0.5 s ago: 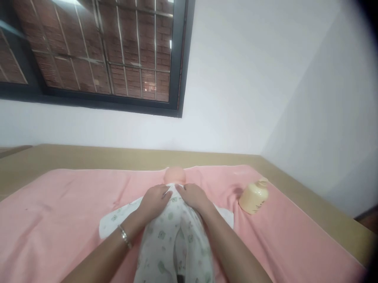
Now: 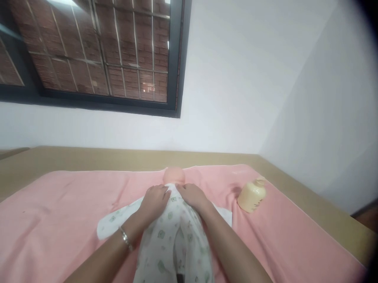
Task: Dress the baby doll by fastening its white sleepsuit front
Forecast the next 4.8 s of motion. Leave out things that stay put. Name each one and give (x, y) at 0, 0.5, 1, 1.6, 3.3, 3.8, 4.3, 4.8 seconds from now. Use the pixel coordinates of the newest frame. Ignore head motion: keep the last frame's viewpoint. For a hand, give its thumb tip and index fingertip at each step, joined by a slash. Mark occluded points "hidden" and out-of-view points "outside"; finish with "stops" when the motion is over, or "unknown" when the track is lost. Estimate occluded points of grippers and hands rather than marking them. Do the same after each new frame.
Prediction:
white patterned baby sleepsuit: (174, 224) (173, 227) (174, 228) (174, 228) (172, 230) stops
right hand: (177, 184)/(181, 195) (176, 186)/(181, 196) (176, 186)/(180, 195) (176, 186)/(180, 195) (172, 190)/(179, 197) (172, 190)/(179, 197) (172, 190)/(180, 198) (171, 193)/(180, 201)

